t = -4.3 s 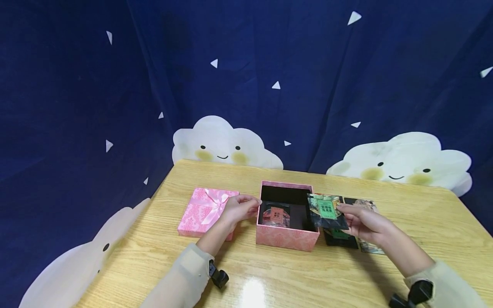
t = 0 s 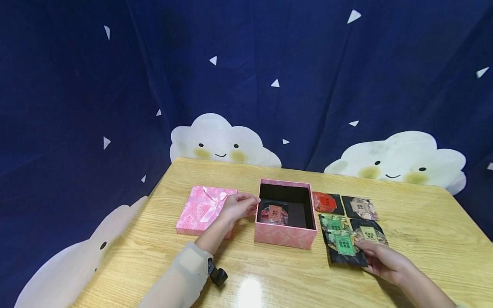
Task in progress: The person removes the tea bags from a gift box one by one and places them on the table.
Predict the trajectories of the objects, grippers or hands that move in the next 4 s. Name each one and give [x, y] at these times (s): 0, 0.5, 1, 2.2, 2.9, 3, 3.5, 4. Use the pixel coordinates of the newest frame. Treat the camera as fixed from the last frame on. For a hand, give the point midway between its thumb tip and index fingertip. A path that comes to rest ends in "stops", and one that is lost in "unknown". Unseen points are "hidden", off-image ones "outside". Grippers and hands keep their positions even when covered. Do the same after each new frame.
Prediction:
black tea bag with green label: [344, 246] [344, 249] [346, 254] [346, 265] stops
right hand: [357, 245] [356, 246] [357, 250] [358, 261] stops

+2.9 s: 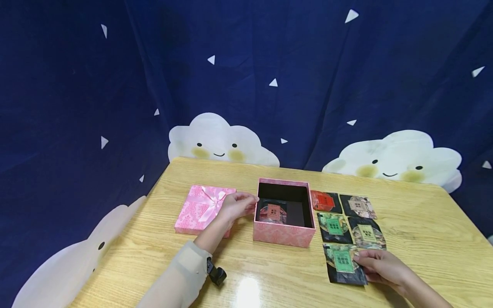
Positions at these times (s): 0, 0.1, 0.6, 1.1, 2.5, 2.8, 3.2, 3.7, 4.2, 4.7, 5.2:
right hand: [354, 260] [353, 260] [354, 261] [355, 260] [360, 252] [356, 242] [343, 226] [325, 211] [314, 198] [298, 189] [288, 187]

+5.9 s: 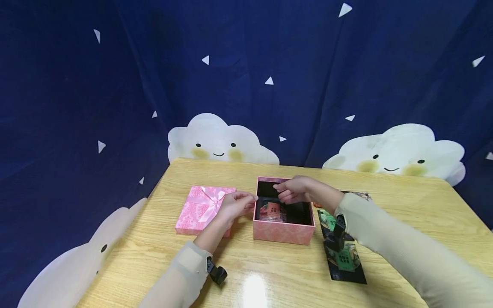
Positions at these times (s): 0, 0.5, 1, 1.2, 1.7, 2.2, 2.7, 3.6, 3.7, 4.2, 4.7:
black tea bag with salmon-pink label: [273, 210] [273, 210] [273, 210] [273, 211] [271, 211] [268, 208] [267, 205] [273, 201] [274, 201] [276, 196] [279, 193]
right hand: [277, 190] [279, 198] [281, 199] [282, 201] [280, 199] [277, 200] [278, 200] [286, 197] [286, 196] [289, 192] [292, 190]

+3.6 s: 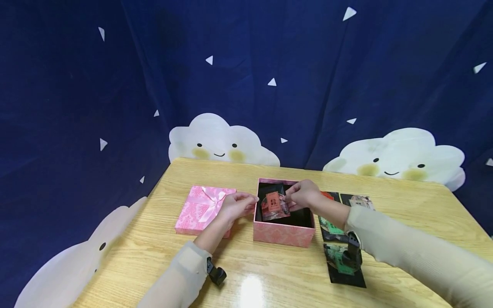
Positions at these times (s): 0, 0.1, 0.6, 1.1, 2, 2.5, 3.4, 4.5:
black tea bag with salmon-pink label: [273, 202] [275, 202] [277, 198] [280, 195] [288, 194] [296, 196] [308, 202] [326, 210]
right hand: [286, 199] [287, 197] [290, 193] [293, 192] [301, 193] [312, 194] [322, 202] [339, 211]

